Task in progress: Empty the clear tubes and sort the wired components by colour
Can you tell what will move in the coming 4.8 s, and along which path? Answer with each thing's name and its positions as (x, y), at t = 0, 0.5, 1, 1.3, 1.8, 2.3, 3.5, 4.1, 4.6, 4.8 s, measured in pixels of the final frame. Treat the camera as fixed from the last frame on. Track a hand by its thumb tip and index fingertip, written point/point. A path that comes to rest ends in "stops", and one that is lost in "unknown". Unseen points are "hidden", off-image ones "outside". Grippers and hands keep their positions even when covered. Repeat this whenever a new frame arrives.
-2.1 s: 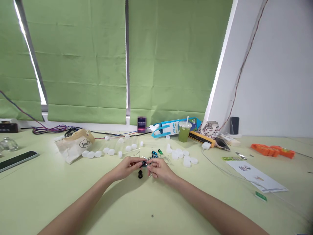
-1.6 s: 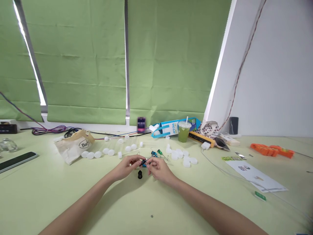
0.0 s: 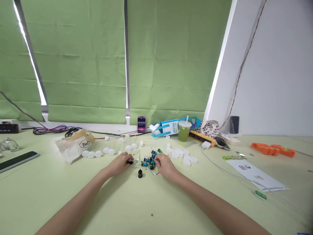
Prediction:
green metal component: (152, 165) (152, 165) (152, 165) (152, 165) (152, 165) hidden hidden hidden hidden (148, 160)
left hand: (129, 164)/(133, 162) (118, 170)/(118, 165) (115, 172)/(119, 172) (114, 172)/(119, 173) (136, 165)/(138, 166) (141, 168)/(143, 168) (153, 180)/(151, 181) (154, 178)/(154, 179) (147, 164)/(148, 167) (147, 161)/(150, 160)
right hand: (157, 161)/(155, 162) (158, 163)/(155, 164) (151, 168)/(151, 169) (153, 218)/(154, 209) (154, 198)/(155, 197) (150, 170)/(150, 170) (154, 169)/(152, 169) (155, 163)/(153, 163) (152, 165)/(149, 163) (152, 166)/(147, 164)

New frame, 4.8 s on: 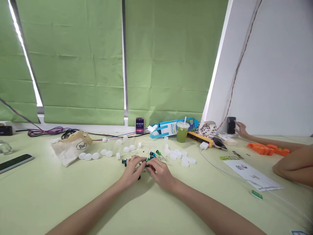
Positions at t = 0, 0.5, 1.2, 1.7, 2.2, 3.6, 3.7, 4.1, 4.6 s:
left hand: (145, 162)/(148, 161) (144, 162)/(147, 157) (141, 160)/(145, 155) (143, 162)/(146, 156) (143, 164)/(147, 157) (146, 169)/(149, 167) (146, 168)/(149, 165) (145, 167)/(150, 162) (145, 168)/(152, 161)
right hand: (150, 168)/(145, 165) (150, 166)/(144, 162) (150, 164)/(144, 162) (150, 163)/(145, 163) (148, 164)/(144, 167) (151, 167)/(149, 170) (151, 166)/(150, 170) (147, 171)/(151, 171) (146, 173)/(151, 171)

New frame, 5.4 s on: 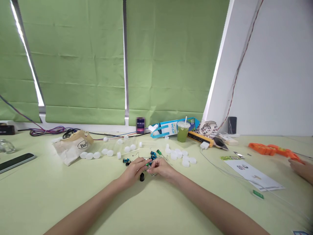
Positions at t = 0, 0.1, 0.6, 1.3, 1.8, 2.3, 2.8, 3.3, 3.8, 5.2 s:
green metal component: (148, 164) (148, 164) (147, 164) (148, 165) (146, 163) (125, 151) (114, 157) (117, 159) stops
left hand: (146, 167)/(153, 160) (146, 167)/(153, 160) (145, 165)/(152, 160) (146, 167)/(153, 160) (145, 165)/(150, 159) (126, 150)/(127, 148) (117, 156)/(117, 154) (108, 158)/(110, 157) (112, 194)/(121, 176) (142, 178)/(144, 177)
right hand: (147, 171)/(154, 170) (147, 170)/(154, 170) (148, 168)/(148, 170) (148, 171)/(152, 170) (148, 170)/(150, 167) (155, 167)/(153, 165) (163, 171)/(159, 173) outside/(78, 218) (116, 198)/(118, 183) (150, 185)/(144, 185)

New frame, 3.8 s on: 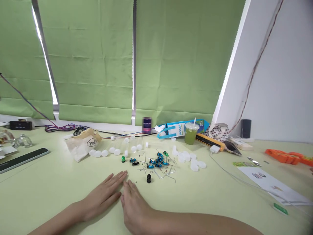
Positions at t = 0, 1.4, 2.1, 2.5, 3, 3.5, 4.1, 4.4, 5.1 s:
blue metal component: (150, 166) (150, 166) (150, 166) (150, 166) (152, 160) (153, 156) (154, 159) stops
left hand: (119, 194)/(128, 176) (149, 180)/(151, 179) (151, 168)/(154, 167) (152, 169)/(152, 166) (154, 162)/(154, 163) (154, 156)/(154, 160) (155, 159)/(155, 160) (154, 158)/(155, 159) (155, 162)/(154, 161)
right hand: (123, 199)/(124, 183) (157, 188)/(151, 187) (157, 183)/(151, 180) (157, 183)/(152, 180) (161, 172)/(158, 173) (162, 165)/(158, 170) (156, 162)/(154, 167) (157, 162)/(153, 163) (157, 163)/(155, 167)

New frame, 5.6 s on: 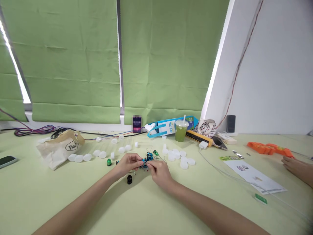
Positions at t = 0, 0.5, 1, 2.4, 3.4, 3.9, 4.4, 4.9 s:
blue metal component: (144, 161) (145, 165) (146, 165) (145, 165) (144, 165) (143, 165) (133, 158) (127, 151)
left hand: (143, 163)/(143, 164) (145, 168)/(146, 165) (145, 168)/(148, 165) (144, 166)/(148, 167) (143, 164)/(147, 166) (142, 163)/(144, 165) (137, 157)/(137, 161) (129, 152)/(134, 147)
right hand: (149, 165)/(147, 173) (145, 171)/(150, 170) (144, 175)/(153, 172) (143, 172)/(146, 170) (144, 171)/(144, 168) (145, 170)/(145, 171) (144, 174)/(141, 177) (145, 174)/(142, 177)

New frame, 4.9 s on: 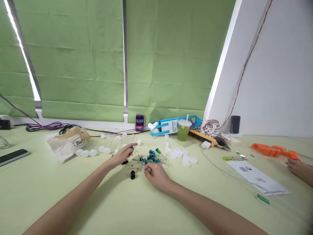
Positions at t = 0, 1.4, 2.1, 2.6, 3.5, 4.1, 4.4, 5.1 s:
blue metal component: (131, 148) hidden hidden (126, 155) stops
blue metal component: (143, 159) (143, 158) (141, 153) (145, 157) (146, 157) (146, 158) stops
left hand: (133, 149)/(138, 144) (142, 160)/(145, 156) (141, 153)/(142, 154) (144, 156)/(146, 160) (145, 157)/(147, 160) (146, 159)/(145, 163) (147, 158)/(146, 162) (147, 160)/(149, 159)
right hand: (147, 171)/(145, 173) (154, 157)/(154, 160) (151, 161)/(151, 164) (151, 161)/(150, 164) (151, 161)/(150, 164) (152, 162)/(150, 166) (153, 162)/(150, 164) (153, 165)/(153, 166)

